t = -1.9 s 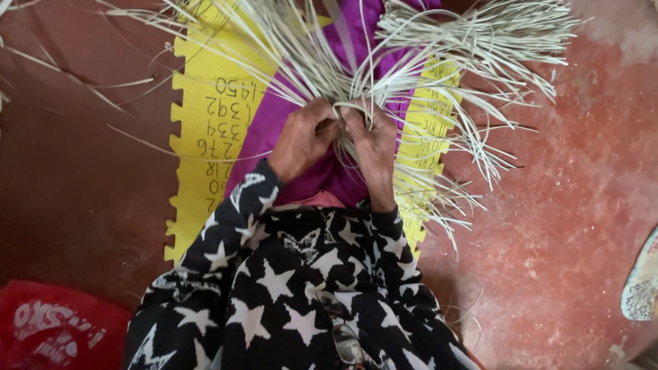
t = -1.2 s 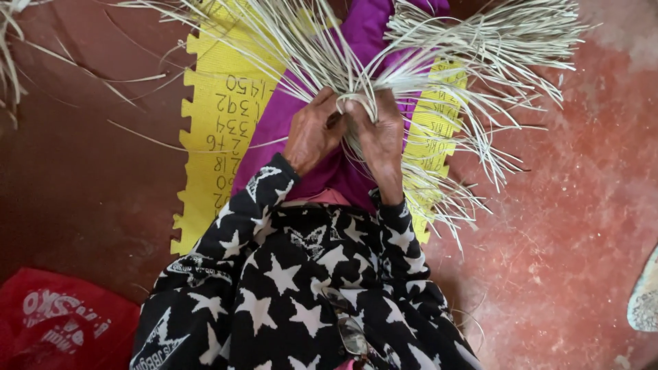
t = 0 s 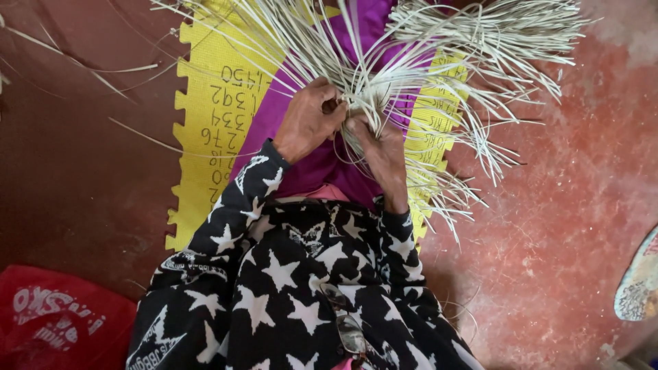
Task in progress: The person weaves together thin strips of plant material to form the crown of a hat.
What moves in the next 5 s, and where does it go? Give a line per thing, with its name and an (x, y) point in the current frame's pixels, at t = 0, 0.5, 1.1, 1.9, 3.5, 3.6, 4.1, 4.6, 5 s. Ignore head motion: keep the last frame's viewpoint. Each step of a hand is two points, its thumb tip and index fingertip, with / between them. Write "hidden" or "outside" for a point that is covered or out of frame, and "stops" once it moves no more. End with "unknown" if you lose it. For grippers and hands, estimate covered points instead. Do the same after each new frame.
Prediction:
left hand: (343, 105)/(338, 107) (353, 108)/(345, 102) (351, 108)/(343, 101) (345, 106)/(342, 99) (346, 101)/(347, 100) (348, 102)/(346, 105) (341, 100)/(344, 98) (350, 98)/(346, 95) (344, 98)/(339, 108)
right hand: (345, 122)/(341, 120) (351, 100)/(350, 92) (355, 95)/(352, 91) (350, 93)/(343, 87) (352, 113)/(351, 106) (356, 109)/(350, 105) (362, 95)/(370, 77) (357, 90)/(365, 83) (382, 110)/(366, 119)

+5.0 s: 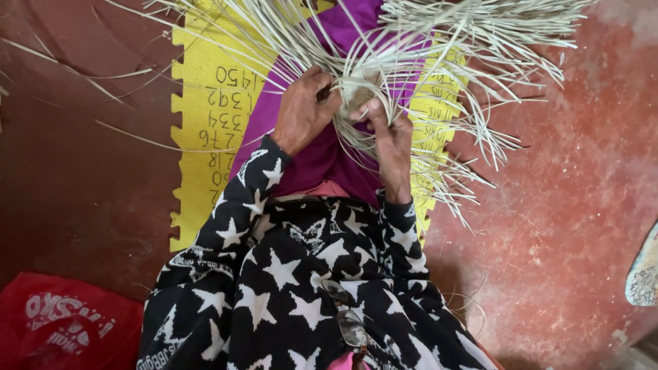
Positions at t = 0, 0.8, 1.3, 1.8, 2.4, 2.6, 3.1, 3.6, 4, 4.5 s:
left hand: (336, 92)/(331, 102) (347, 97)/(334, 101) (294, 10)/(286, 24) (334, 112)/(322, 103) (326, 106)/(330, 104) (345, 106)/(330, 113) (347, 92)/(335, 100) (340, 82)/(334, 91) (337, 84)/(326, 97) (316, 99)/(303, 91)
right hand: (373, 102)/(358, 112) (327, 138)/(354, 103) (354, 143)/(348, 114) (324, 143)/(351, 111) (339, 145)/(344, 106) (338, 145)/(344, 111) (351, 110)/(349, 85) (344, 88)/(349, 90) (327, 92)/(323, 104) (342, 85)/(337, 81)

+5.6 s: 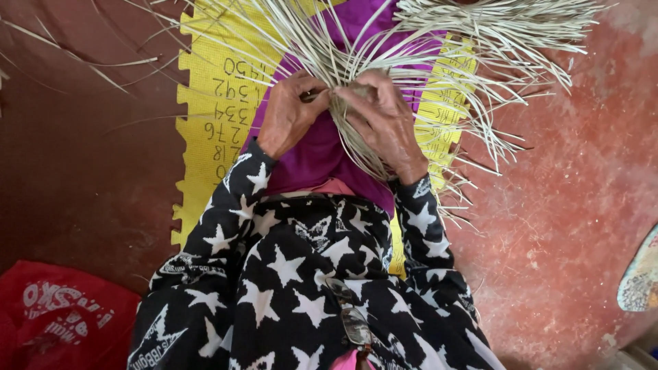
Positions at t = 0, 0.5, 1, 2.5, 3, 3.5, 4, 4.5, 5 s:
right hand: (350, 107)/(339, 88) (345, 87)/(343, 86) (341, 97)/(345, 90) (344, 103)/(344, 112) (334, 88)/(333, 83) (348, 86)/(343, 94) (345, 111)/(337, 113) (337, 91)/(338, 85) (353, 105)/(341, 100)

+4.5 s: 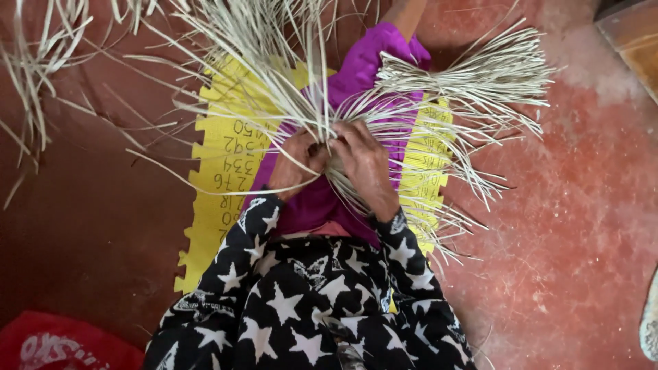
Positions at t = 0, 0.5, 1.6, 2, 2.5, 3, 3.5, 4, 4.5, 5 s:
partly woven straw hat crown with loose strips: (343, 144) (347, 148) (353, 148) (355, 145) (357, 141) (353, 139) (354, 142) (356, 138) (352, 146) (353, 144)
left hand: (331, 149)/(332, 146) (333, 142)/(324, 147) (340, 139)/(337, 139) (343, 142)/(343, 140) (343, 139)/(341, 145) (336, 143)/(330, 135) (343, 135)/(336, 121) (338, 137)/(324, 103) (340, 179)/(336, 176) (333, 140)/(333, 143)
right hand: (331, 140)/(332, 135) (345, 152)/(335, 148) (350, 144)/(344, 147) (316, 168)/(331, 144) (462, 158)/(476, 142) (394, 155)/(409, 124) (343, 138)/(340, 123) (349, 155)/(326, 142) (344, 137)/(343, 132) (364, 145)/(364, 138)

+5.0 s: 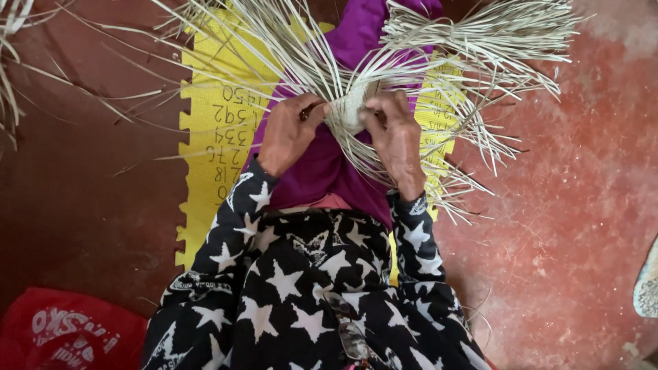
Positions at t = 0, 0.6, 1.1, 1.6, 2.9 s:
right hand: (364, 112)/(364, 104) (350, 103)/(336, 99) (340, 110)/(328, 97) (332, 102)/(323, 99) (324, 103)/(319, 94)

